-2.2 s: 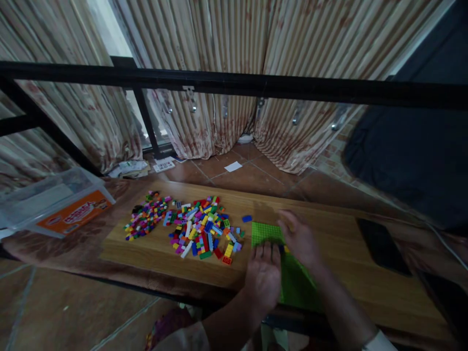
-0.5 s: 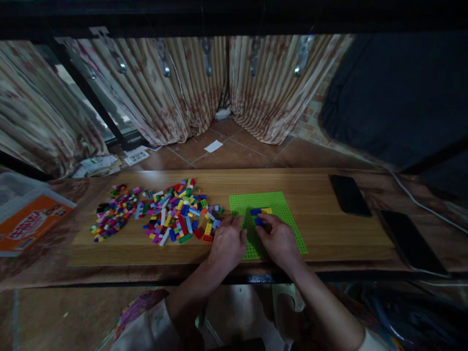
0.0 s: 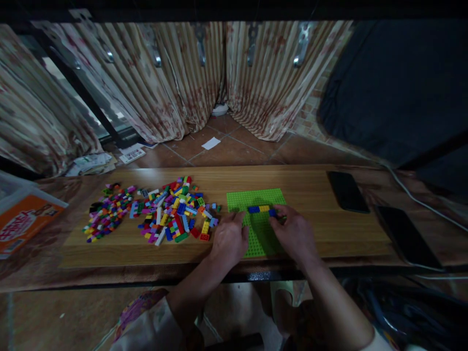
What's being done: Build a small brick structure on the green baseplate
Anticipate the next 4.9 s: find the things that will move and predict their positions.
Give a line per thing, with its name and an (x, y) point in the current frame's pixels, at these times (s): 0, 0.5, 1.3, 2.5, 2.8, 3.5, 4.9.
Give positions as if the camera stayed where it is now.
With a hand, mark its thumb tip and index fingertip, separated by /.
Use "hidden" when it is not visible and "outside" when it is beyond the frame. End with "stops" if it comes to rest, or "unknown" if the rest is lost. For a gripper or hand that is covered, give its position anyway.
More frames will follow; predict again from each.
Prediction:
left hand: (245, 228)/(246, 215) (253, 226)/(253, 211) (261, 230)/(265, 218) (259, 230)/(268, 218) (259, 229)/(268, 217) (231, 208)/(236, 195) (175, 190)/(177, 183)
right hand: (272, 218)/(273, 208) (271, 219)/(272, 210) (272, 214)/(272, 217) (270, 214)/(269, 215) (272, 212)/(271, 215) (270, 207)/(266, 206) (215, 225)/(207, 220)

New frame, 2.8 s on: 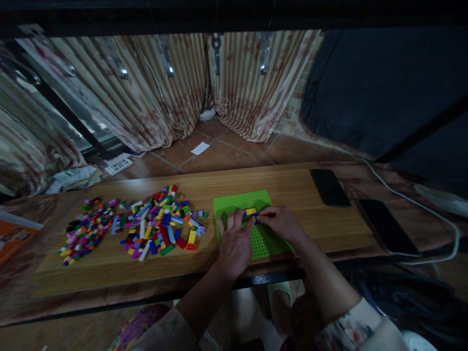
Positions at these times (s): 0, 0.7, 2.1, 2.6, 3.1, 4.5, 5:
left hand: (247, 234)/(255, 220) (217, 214)/(221, 201) (155, 202)/(157, 194) (164, 200)/(166, 195) (167, 200)/(168, 195) (250, 229)/(255, 224) (247, 227)/(250, 224)
right hand: (258, 215)/(258, 218) (255, 210)/(252, 210) (201, 234)/(193, 229) (193, 225)/(193, 225) (192, 223)/(193, 226) (257, 230)/(255, 229) (257, 224)/(251, 222)

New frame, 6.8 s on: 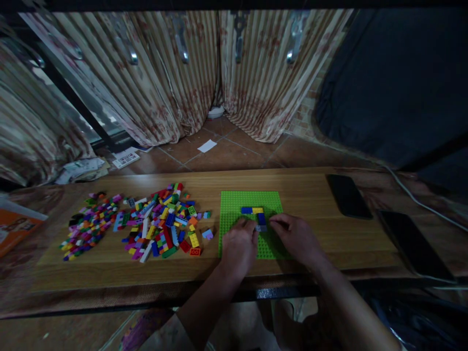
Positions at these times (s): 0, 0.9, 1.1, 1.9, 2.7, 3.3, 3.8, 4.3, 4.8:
gray brick: (261, 228) (248, 219) (248, 220) (253, 215) hidden hidden (254, 214) stops
left hand: (255, 232)/(257, 230) (241, 223)/(243, 221) (241, 222)/(244, 219) (247, 219)/(248, 212) (248, 231)/(251, 214) (247, 229)/(251, 215) (235, 223)/(241, 205) (198, 204)/(201, 194) (151, 200)/(153, 192)
right hand: (272, 223)/(267, 224) (268, 223)/(265, 225) (268, 222)/(266, 224) (267, 216)/(264, 217) (270, 230)/(256, 214) (265, 227)/(255, 215) (273, 219)/(265, 204) (261, 221)/(252, 205) (261, 221)/(254, 205)

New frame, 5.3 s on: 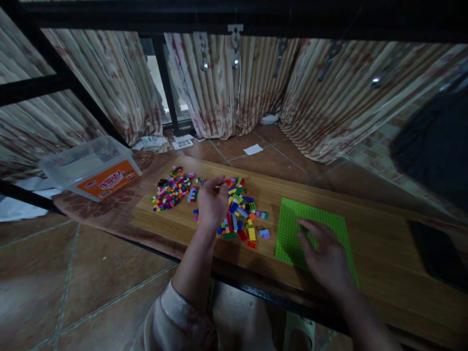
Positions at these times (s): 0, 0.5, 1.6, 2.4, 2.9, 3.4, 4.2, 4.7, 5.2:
yellow brick: (252, 234) hidden (309, 227) (306, 228) stops
left hand: (226, 184)/(226, 177) (239, 188)/(241, 183) (296, 228)/(304, 222) (301, 231)/(306, 220) (301, 232)/(308, 216) (299, 231)/(307, 215) (297, 231)/(302, 212) (298, 231)/(303, 214) (312, 245)/(311, 225)
right hand: (301, 235)/(295, 222) (249, 229)/(250, 217) (313, 231)/(307, 221) (333, 231)/(329, 222) (329, 235)/(325, 222) (319, 227)/(311, 218) (306, 223)/(306, 217) (351, 223)/(341, 218) (327, 233)/(322, 224)

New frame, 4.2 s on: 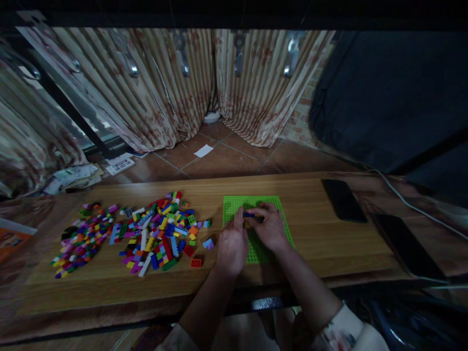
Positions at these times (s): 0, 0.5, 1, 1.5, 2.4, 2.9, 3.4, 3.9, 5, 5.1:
dark blue brick: hidden hidden hidden hidden hidden hidden hidden (168, 238) (258, 224) (258, 224)
left hand: (242, 231)/(242, 210) (241, 231)/(241, 212) (255, 240)/(251, 220) (256, 238)/(253, 221) (149, 206)/(152, 199) (100, 215)/(108, 207) (81, 219)/(87, 212) (94, 213)/(96, 209) (240, 234)/(244, 224) (241, 236)/(246, 225)
right hand: (249, 219)/(248, 213) (280, 206)/(274, 202) (266, 222)/(262, 214) (265, 223)/(262, 215) (210, 253)/(206, 242) (201, 243)/(196, 236) (180, 238)/(170, 230) (172, 240)/(164, 237) (265, 224)/(261, 222) (264, 224)/(260, 222)

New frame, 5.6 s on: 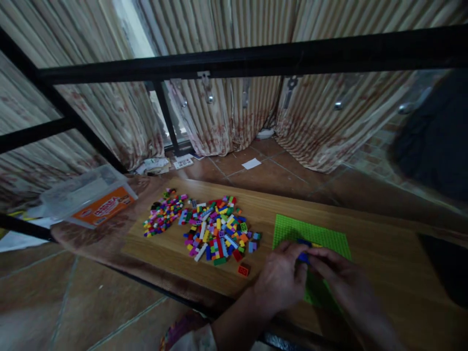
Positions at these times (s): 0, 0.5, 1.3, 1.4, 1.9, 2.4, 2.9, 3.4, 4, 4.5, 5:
dark blue brick: (303, 256) (257, 235) hidden hidden hidden hidden hidden hidden hidden hidden hidden
gray brick: (193, 204) (193, 204) (193, 204) (193, 204) (193, 204) (193, 204) (192, 202) (267, 252) (357, 267) (319, 266) (306, 259)
left hand: (305, 266)/(313, 249) (258, 235)/(261, 232) (219, 240)/(227, 236) (219, 241)/(227, 236) (175, 213)/(182, 207) (149, 208)/(153, 200) (153, 202)/(154, 196) (222, 214)/(225, 211) (292, 255)/(299, 255) (293, 259)/(300, 257) (296, 262)/(301, 261)
right hand: (310, 256)/(306, 253) (276, 239)/(276, 237) (231, 203)/(229, 202) (232, 205)/(231, 206) (227, 202)/(228, 208) (213, 203)/(212, 204) (190, 207)/(190, 203) (268, 246)/(259, 250) (361, 261)/(348, 258) (326, 269)/(318, 267) (318, 259)/(311, 258)

